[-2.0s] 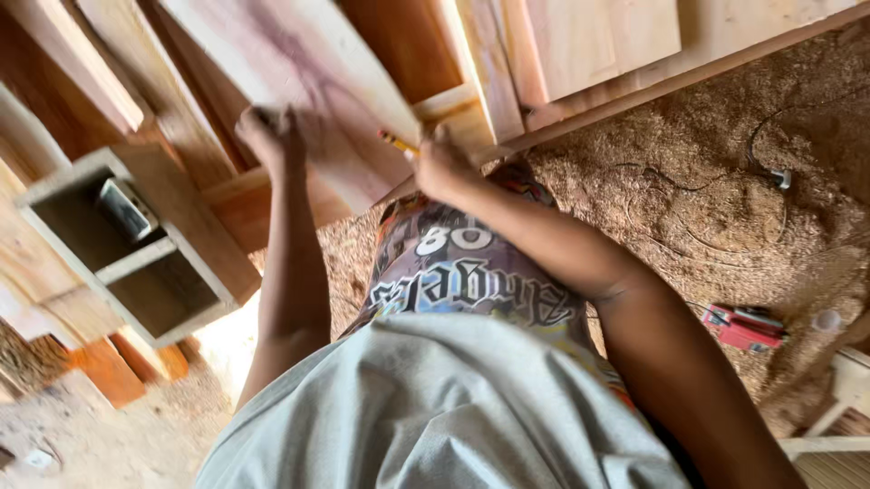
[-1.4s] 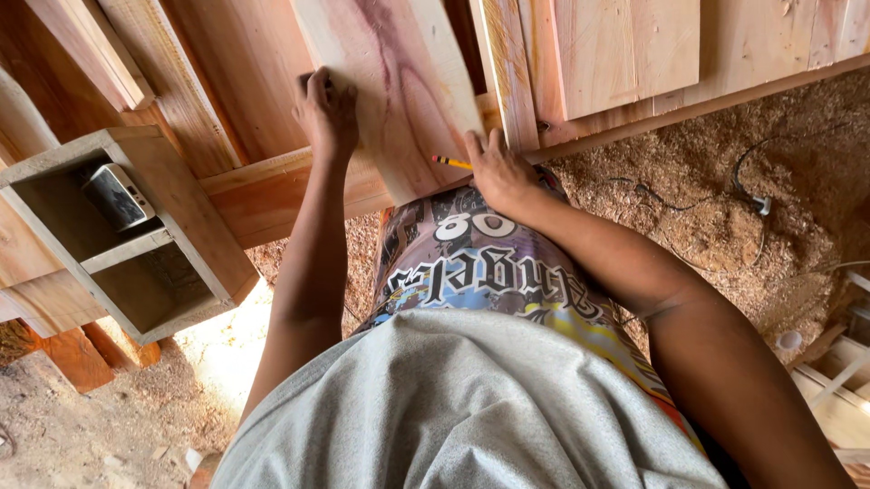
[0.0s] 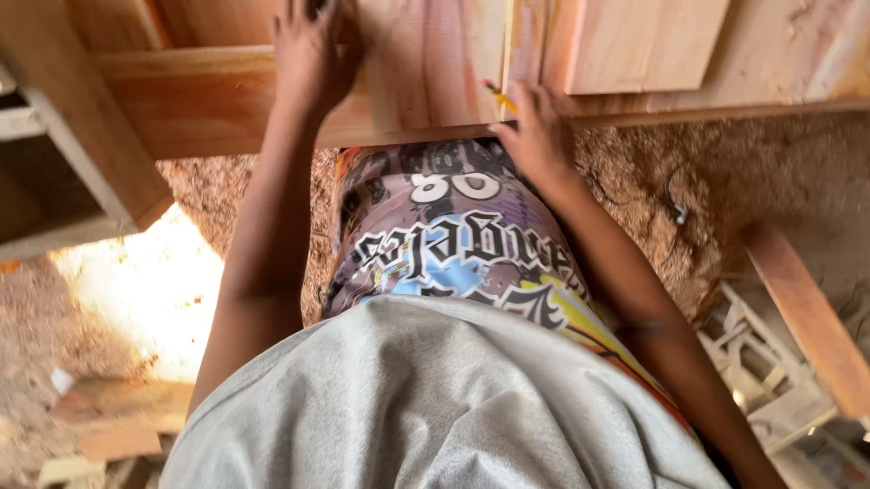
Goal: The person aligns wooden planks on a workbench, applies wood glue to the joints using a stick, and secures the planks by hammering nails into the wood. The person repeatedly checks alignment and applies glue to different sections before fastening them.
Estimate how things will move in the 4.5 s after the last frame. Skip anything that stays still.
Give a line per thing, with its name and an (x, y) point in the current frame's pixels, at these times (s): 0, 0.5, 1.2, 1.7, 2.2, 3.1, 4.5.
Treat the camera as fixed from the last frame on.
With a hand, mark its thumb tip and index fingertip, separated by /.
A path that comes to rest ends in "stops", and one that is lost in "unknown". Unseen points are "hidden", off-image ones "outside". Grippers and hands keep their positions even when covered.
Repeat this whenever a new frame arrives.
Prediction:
pale plank with purple streak: (432, 61) (425, 35) (423, 38) (423, 38) (423, 38) (423, 38) outside
yellow pencil: (502, 98) (520, 105) (538, 105) (541, 119) (546, 113) (528, 122) (468, 104)
short tan wood strip: hidden hidden hidden (291, 71) (349, 95) (261, 37) (160, 72)
left hand: (371, 71)/outside (405, 149)/(370, 77) unknown
right hand: (490, 131)/(508, 81) (521, 122)/(537, 73) (528, 117)/(549, 70) (530, 129)/(549, 84) (536, 117)/(552, 70) (519, 127)/(534, 84) (457, 111)/(464, 92)

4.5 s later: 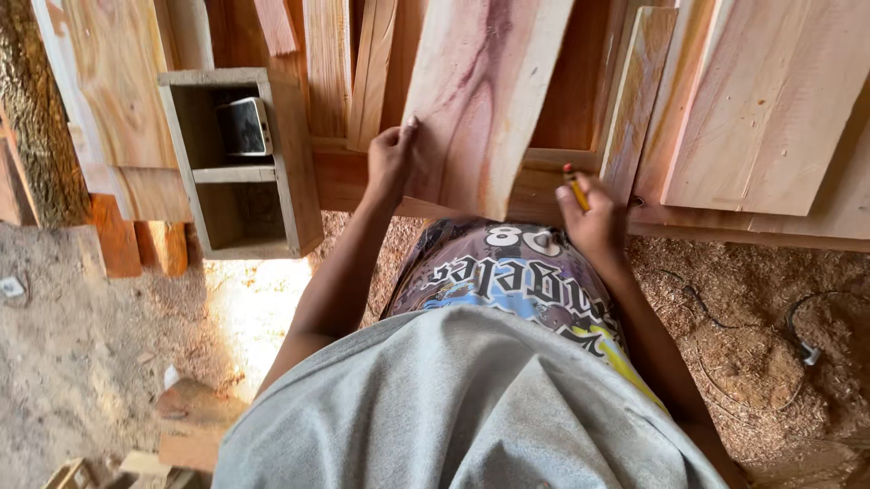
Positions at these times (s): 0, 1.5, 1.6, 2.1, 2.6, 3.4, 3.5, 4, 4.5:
pale plank with purple streak: (483, 95) (381, 80) stops
yellow pencil: (576, 189) (739, 234) (775, 214) (806, 165) (756, 122) (666, 201) (680, 210) (752, 246) (788, 231)
short yellow-streaked wood strip: (638, 106) (609, 132) (604, 130) (605, 84) (614, 87) (628, 90) (623, 96) (477, 93) (422, 73)
wide pinkish plank: (768, 102) (768, 102) (768, 102) (763, 113) (687, 50) (506, 102) stops
yellow-brown plank with knot: hidden hidden hidden hidden (712, 104) (712, 104) (712, 104) (712, 104) (667, 162)
left hand: (410, 121)/(418, 136) (608, 203)/(579, 142) (603, 193)/(579, 143) (642, 152)/(615, 158) (568, 135)/(565, 144) (620, 203)/(589, 144) (601, 200)/(593, 147) (492, 153)/(482, 128) (612, 242)/(607, 156)
right hand: (565, 193)/(574, 179) (720, 223)/(746, 216) (745, 210)/(788, 202) (766, 174)/(777, 200) (708, 127)/(706, 147) (654, 204)/(649, 208) (667, 212)/(659, 216) (738, 239)/(721, 241) (773, 225)/(762, 222)

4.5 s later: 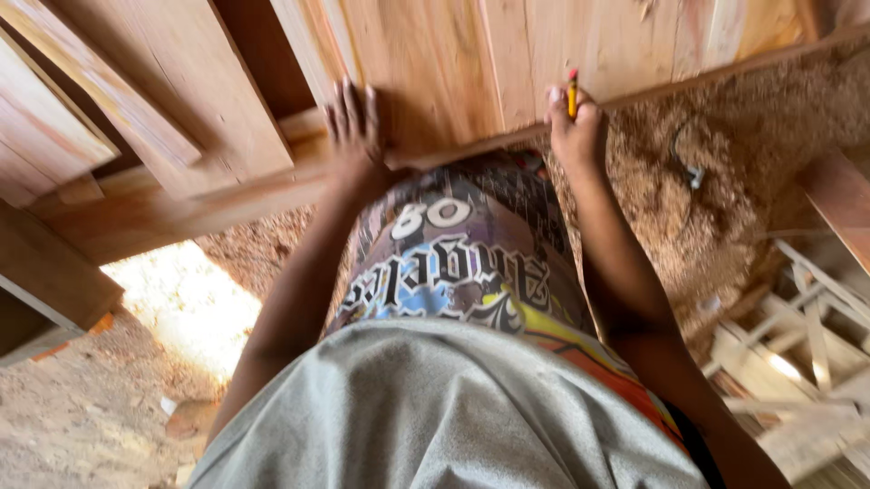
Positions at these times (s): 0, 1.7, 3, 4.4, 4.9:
yellow-brown plank with knot: (415, 75) outside outside outside outside
left hand: (416, 171)/(363, 87) (377, 43)/(314, 38) (386, 24)/(328, 27) (384, 34)/(328, 40) (385, 32)/(324, 31)
right hand: (556, 93)/(549, 92) outside outside unknown

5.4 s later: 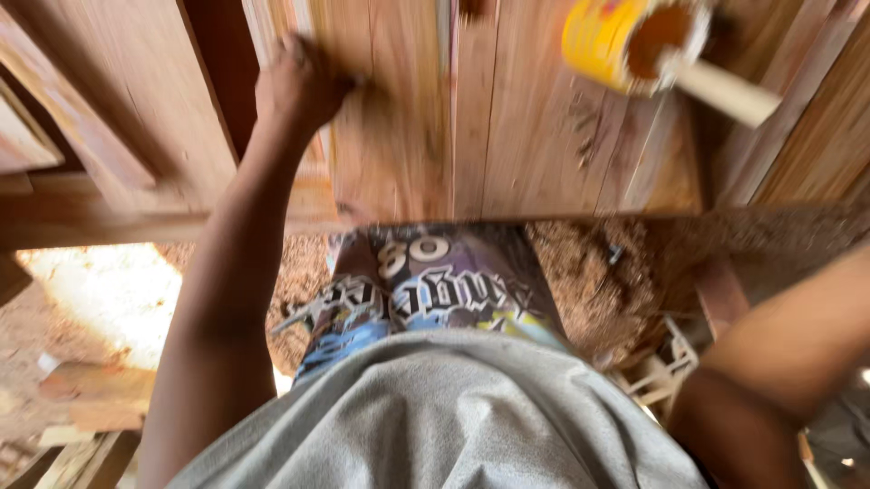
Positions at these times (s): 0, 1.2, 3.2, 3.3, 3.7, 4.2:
yellow pencil: hidden (451, 195) hidden outside outside (317, 129)
yellow-brown plank with knot: (385, 109) (402, 159) (375, 38) (374, 37) (405, 76) outside
left hand: (365, 80)/(303, 39) (362, 166)/(332, 136) (364, 69)/outside (360, 67)/outside (355, 28)/outside (429, 80)/outside
right hand: outside/(842, 139) (471, 185)/(462, 170) unknown

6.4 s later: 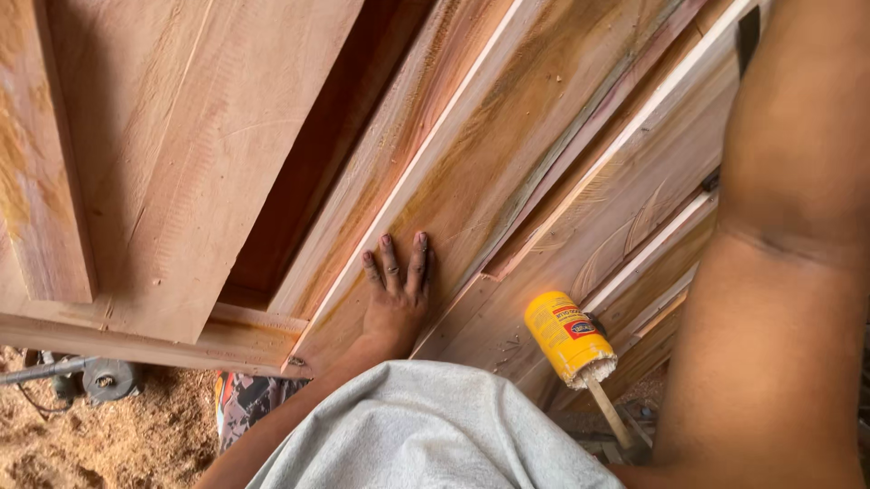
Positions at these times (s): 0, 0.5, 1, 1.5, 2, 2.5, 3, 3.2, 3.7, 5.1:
yellow pencil: hidden hidden (642, 105) (460, 210) (423, 213) (283, 276) (311, 289) (320, 335) hidden hidden
yellow-brown plank with knot: (476, 163) (483, 166) (469, 171) (443, 200) (347, 216) (214, 172) (186, 144) stops
yellow glue jar: (570, 340) (570, 340) (570, 340) (570, 340) (570, 340) (570, 340) hidden hidden hidden (479, 350)
left hand: (415, 289)/(425, 249) (411, 289)/(418, 252) (397, 281)/(411, 227) (370, 243)/(331, 211) (244, 212)/(223, 218) (105, 99)/(102, 119) outside outside (5, 270)/(23, 260) (470, 321)/(503, 283)

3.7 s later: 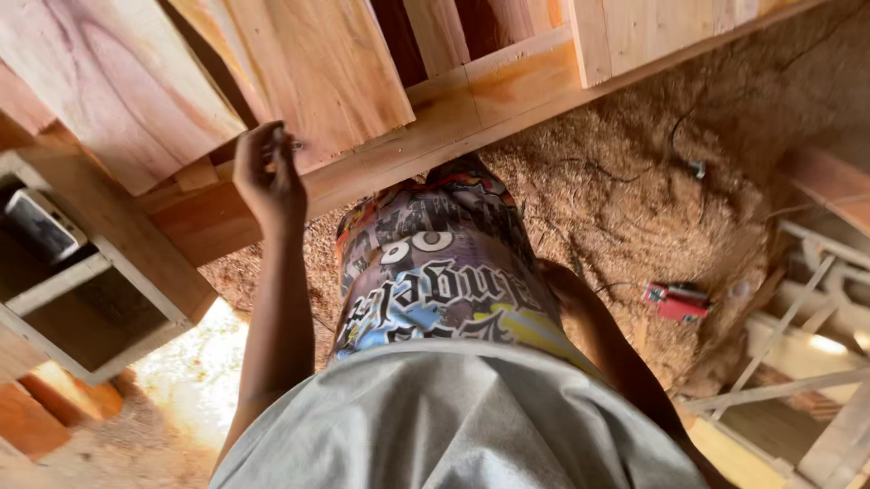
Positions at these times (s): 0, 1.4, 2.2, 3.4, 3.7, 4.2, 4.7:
yellow glue jar: hidden outside (545, 124) (507, 124) (470, 58) (449, 54) (443, 56)
wooden glue stick: hidden hidden (586, 173) (528, 179) (547, 122) (530, 113) (514, 118)
left hand: (279, 132)/(282, 126) outside (512, 158)/(537, 74) (476, 162)/(494, 77) (471, 107)/(441, 24) (451, 113)/(416, 30) (447, 112)/(421, 34)
right hand: (527, 275)/(532, 277) (518, 313)/(515, 316) (524, 339)/(529, 334) (555, 202)/(529, 217) (565, 177)/(546, 187) (544, 169)/(537, 167) (530, 170)/(533, 161)

